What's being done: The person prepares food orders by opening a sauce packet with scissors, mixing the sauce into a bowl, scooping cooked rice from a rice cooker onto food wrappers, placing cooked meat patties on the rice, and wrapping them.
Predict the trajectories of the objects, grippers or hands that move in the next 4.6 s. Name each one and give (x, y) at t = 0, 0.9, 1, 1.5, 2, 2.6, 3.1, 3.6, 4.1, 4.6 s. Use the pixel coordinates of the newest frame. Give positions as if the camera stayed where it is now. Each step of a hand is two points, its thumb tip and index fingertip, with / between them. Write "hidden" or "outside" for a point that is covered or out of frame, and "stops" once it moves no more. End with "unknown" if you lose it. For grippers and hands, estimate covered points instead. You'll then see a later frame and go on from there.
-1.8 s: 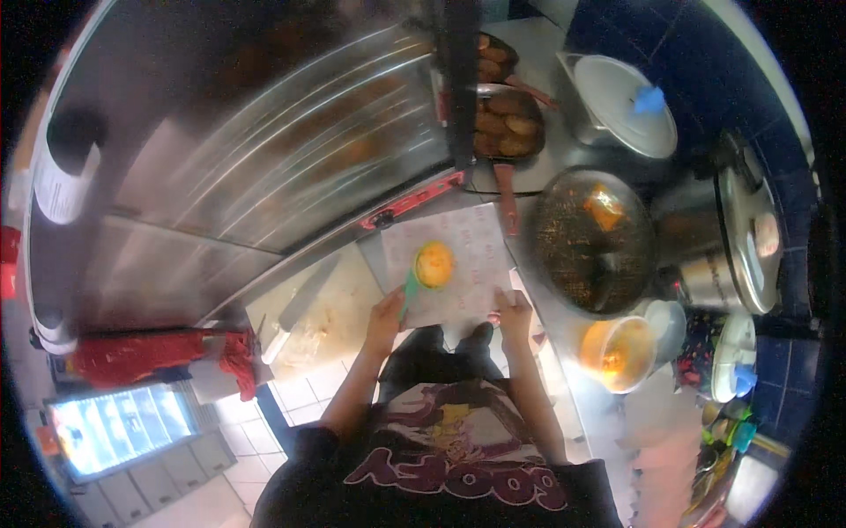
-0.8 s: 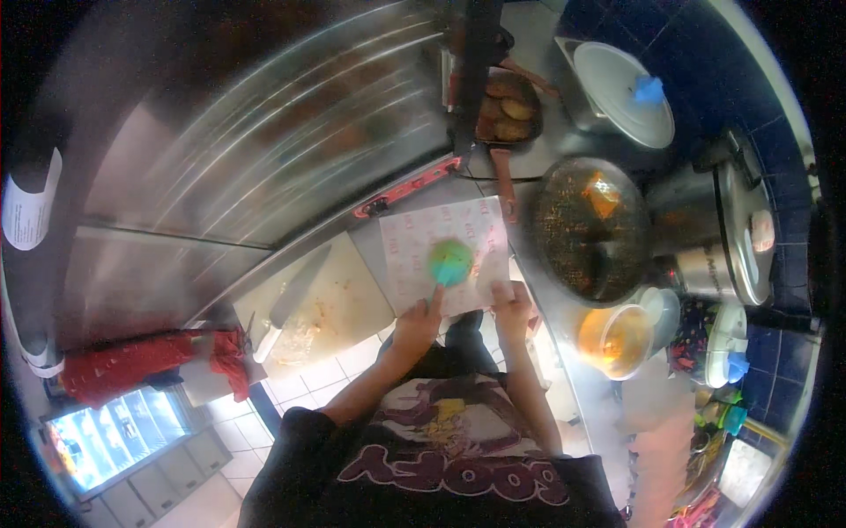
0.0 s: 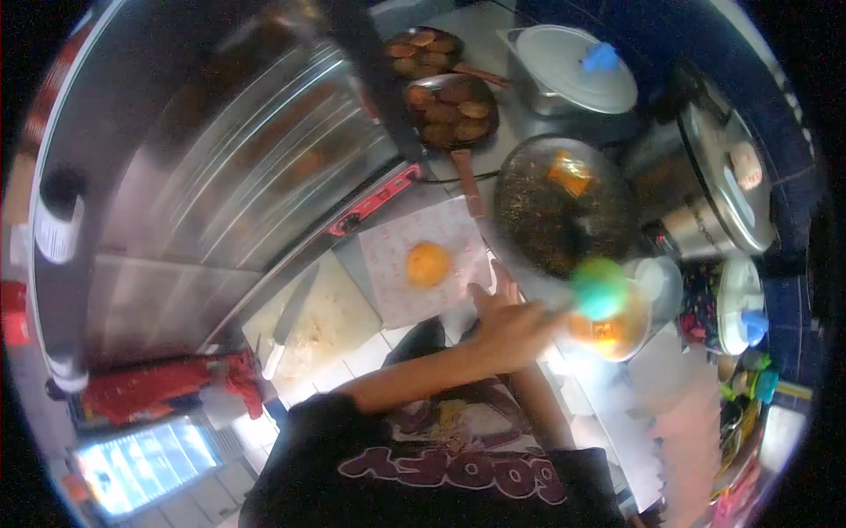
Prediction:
green plastic scoop: (595, 290) (607, 318) stops
left hand: (538, 336)/(556, 309) (403, 275)/(402, 277) (402, 271)/(399, 274) (411, 226)/(406, 215) (409, 248)/(412, 235) (420, 284)/(421, 264) (405, 286)/(403, 273) (405, 279)/(402, 269) (413, 284)/(410, 271) (413, 270)/(412, 262)
right hand: (469, 294)/(480, 269) (465, 243)/(472, 238) (467, 249)/(480, 238) (424, 298)/(416, 271) (420, 294)/(415, 270) (446, 277)/(444, 259) (466, 272)/(457, 257) (463, 259)/(455, 251) (458, 269)/(454, 253) (451, 266)/(448, 244)

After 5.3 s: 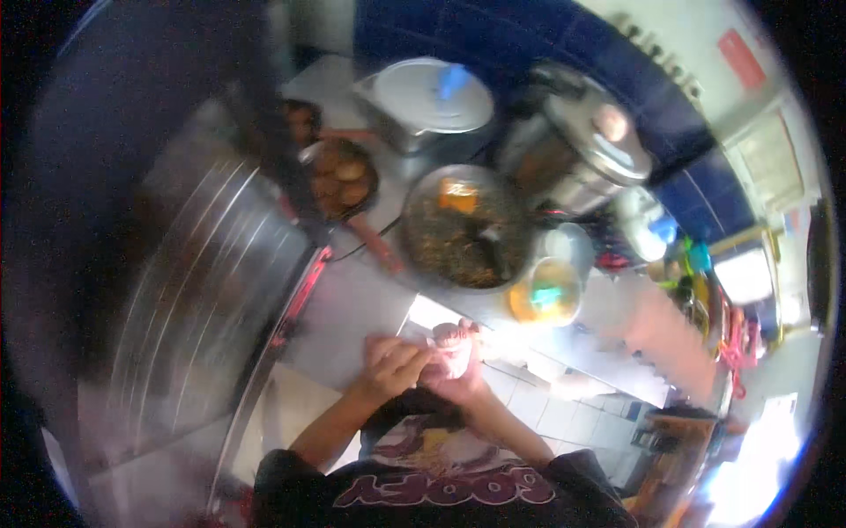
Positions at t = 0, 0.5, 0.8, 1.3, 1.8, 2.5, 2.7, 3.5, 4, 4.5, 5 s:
green plastic scoop: (545, 294) (545, 294) (545, 294) (545, 294) (602, 303) (676, 251) (667, 244) hidden hidden hidden hidden
printed paper wrapper for a rice ball: (449, 351) (628, 217) (624, 133) (634, 139) stops
plastic bowl with orange sauce: (545, 293) (545, 293) (545, 293) (545, 293) (602, 304) (678, 245) (665, 239) hidden hidden hidden hidden
left hand: (427, 363)/(431, 354) (533, 308)/(529, 283) (525, 300)/(523, 276) (517, 345)/(491, 327) (509, 330)/(508, 322) (459, 413)/(448, 408) (444, 468)/(431, 470) (415, 492)/(398, 497) unknown
right hand: (470, 320)/(450, 333) (649, 202)/(630, 199) (636, 122)/(636, 130) (605, 241)/(605, 249) (613, 325)/(613, 309) (666, 265)/(679, 258) (667, 256)/(669, 252) (633, 247)/(629, 220) (115, 475)/(34, 320) (97, 429)/(48, 329) (96, 410)/(49, 327)

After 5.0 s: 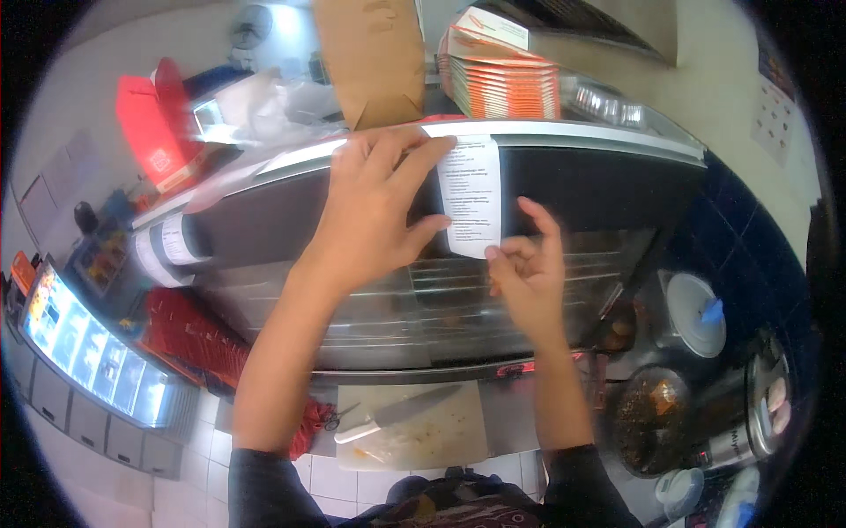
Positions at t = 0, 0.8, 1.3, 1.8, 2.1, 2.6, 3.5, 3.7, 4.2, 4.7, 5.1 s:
left hand: (438, 221)/(450, 144) (431, 223)/(447, 145) (430, 225)/(445, 146) (439, 224)/(449, 142) (262, 278)/(247, 248) (125, 256)/(127, 239) (148, 243)/(150, 227) (157, 242)/(152, 223) (157, 241)/(150, 225) (148, 324)/(137, 291) outside/(458, 525)
right hand: (492, 255)/(520, 203) (494, 257)/(522, 204) (491, 259)/(520, 202) (529, 254)/(570, 213) (449, 308)/(460, 293) (226, 276)/(221, 250) (198, 228)/(186, 208) (200, 227)/(187, 208) (199, 230)/(186, 207) (323, 462)/(324, 437) outside

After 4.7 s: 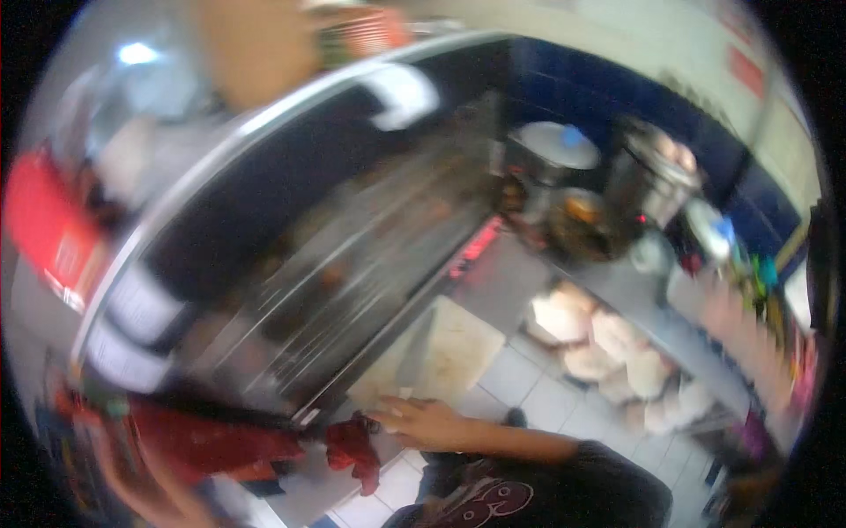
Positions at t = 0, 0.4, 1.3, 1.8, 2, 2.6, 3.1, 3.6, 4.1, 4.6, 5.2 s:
round metal lid: (555, 145) (555, 145) (563, 138) (557, 155) (558, 166) (567, 174) (568, 176) (569, 172) stops
blue plastic scoop: (571, 136) (571, 136) (571, 136) (566, 139) (567, 151) (573, 161) (569, 163) (570, 160) stops
rectangular steel pan: (539, 169) (539, 169) (539, 169) (539, 169) (539, 169) (539, 169) (539, 169) (556, 143) (560, 128) (564, 118) (570, 101)
pink-printed wrapper sheets: hidden hidden hidden (544, 97) (544, 97) (554, 134) stops
left hand: (162, 434)/(124, 412) (541, 407)/(536, 401) (529, 164)/(527, 169) (499, 121)/(499, 123) (513, 115)/(511, 117) (529, 158)/(522, 158) (520, 148)/(517, 151) (519, 160)/(520, 160) stops
right hand: (405, 442)/(385, 420) (616, 388)/(624, 368) (581, 175)/(578, 182) (588, 195)/(589, 198) (594, 214)/(593, 215) (603, 225)/(600, 230) stops

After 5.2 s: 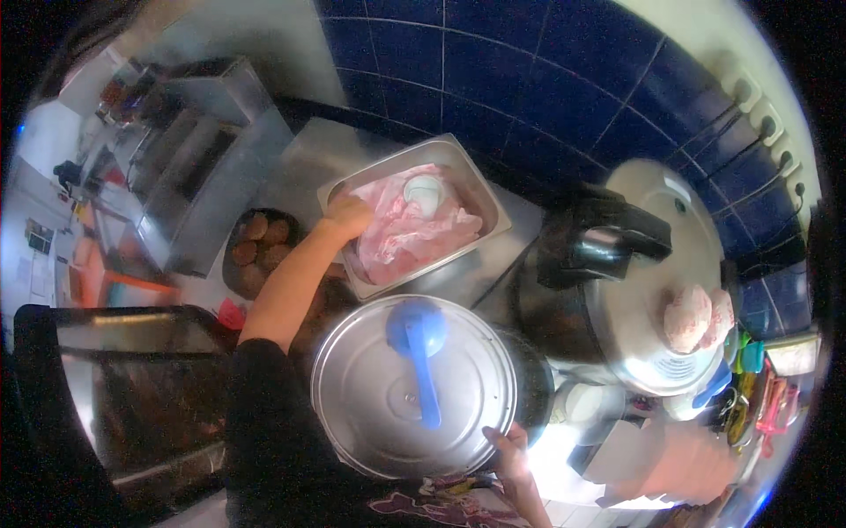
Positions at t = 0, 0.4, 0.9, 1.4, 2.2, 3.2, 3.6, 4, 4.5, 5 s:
printed paper wrapper for a rice ball: (719, 318) (719, 318) (719, 318) (719, 318) (719, 318) (719, 318) (719, 318) (702, 291) (585, 469) (519, 468)
round metal lid: (414, 388) (413, 390) (416, 392) (419, 390) (432, 260) stops
blue plastic scoop: (419, 345) (418, 346) (419, 348) (424, 347) (459, 213) stops
pink-printed wrapper sheets: (407, 226) (407, 225) (409, 225) (406, 225) (246, 504) (356, 467) (351, 444) (345, 449) (351, 480) (344, 463)
left hand: (360, 222)/(361, 219) (360, 213)/(360, 215) (370, 196)/(365, 196) (391, 186)/(377, 187) outside (313, 468)/(298, 461) (303, 459)/(286, 461) (286, 471)/(275, 482) (350, 482)/(330, 479) (370, 468)/(340, 462)
right hand: (488, 432)/(483, 421) (490, 430)/(484, 420) (489, 430)/(483, 421) (492, 432)/(486, 420) (486, 294)/(486, 277) (379, 475)/(366, 463) (516, 472)/(528, 448) (693, 302)/(706, 257) (575, 481)/(581, 453) (622, 416)/(642, 400)

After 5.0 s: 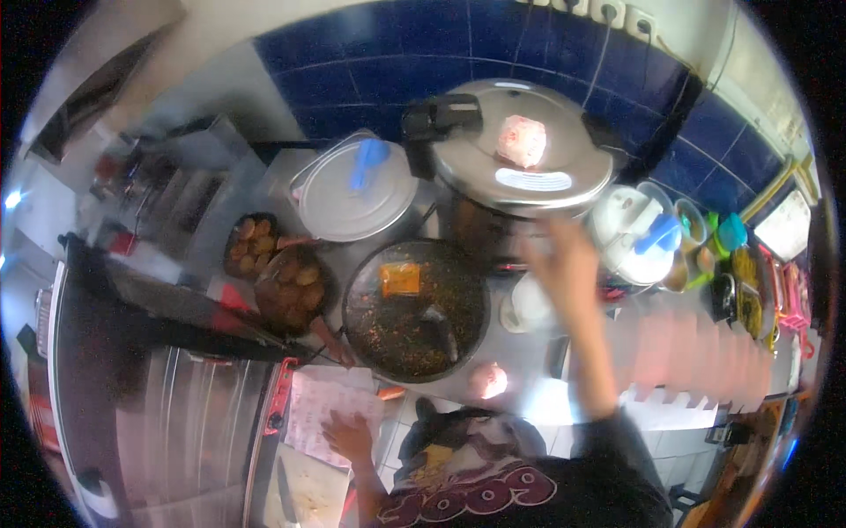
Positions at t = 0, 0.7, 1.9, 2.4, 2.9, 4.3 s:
paper-wrapped rice ball: (521, 140) (544, 357) (520, 373) stops
blue plastic scoop: (368, 160) (368, 160) (368, 160) (368, 160) (368, 160) (302, 278)
left hand: (356, 416)/(328, 414) (358, 419)/(332, 414) (369, 426)/(355, 408) (379, 458)/(359, 436) (367, 444)/(356, 423) (335, 312)/(343, 299)
right hand: (518, 244)/(533, 227) (534, 371)/(536, 344) (388, 410)/(375, 391) (376, 400)/(359, 379) (367, 387)/(353, 372) (368, 290)/(357, 287)

